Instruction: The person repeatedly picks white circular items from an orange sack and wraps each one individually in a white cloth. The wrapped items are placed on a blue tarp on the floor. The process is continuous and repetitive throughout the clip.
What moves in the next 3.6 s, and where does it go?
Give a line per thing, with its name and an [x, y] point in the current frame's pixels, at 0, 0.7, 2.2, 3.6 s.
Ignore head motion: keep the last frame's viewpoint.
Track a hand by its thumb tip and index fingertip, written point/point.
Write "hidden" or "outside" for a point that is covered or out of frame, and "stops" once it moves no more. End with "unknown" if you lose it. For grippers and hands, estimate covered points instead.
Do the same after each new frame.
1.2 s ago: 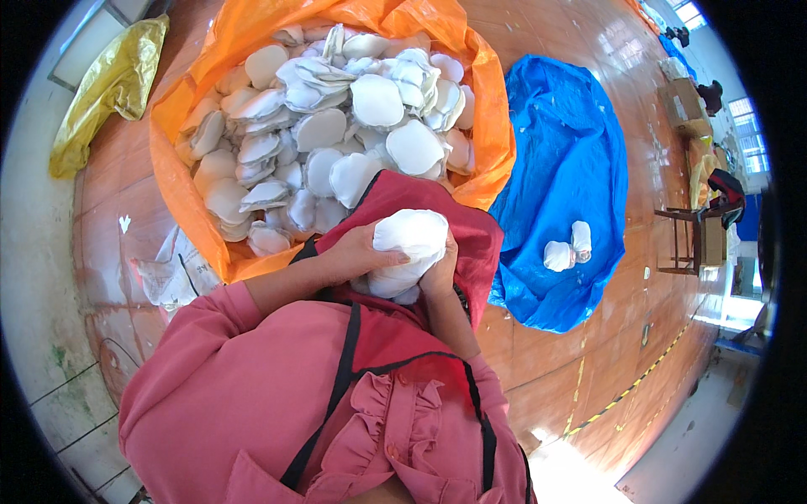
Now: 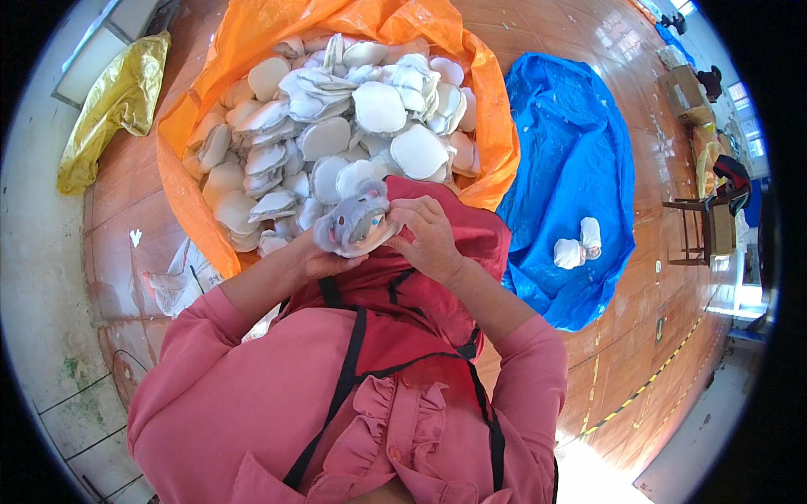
white fabric plush cover with doll face: [357, 223] [373, 235] [414, 246] [416, 251]
left hand: [356, 204]/[380, 210] [375, 221]/[375, 215] [393, 262]/[392, 242] [396, 275]/[394, 246]
right hand: [388, 239]/[391, 217] [392, 236]/[394, 223] [424, 249]/[402, 250] [413, 268]/[399, 256]

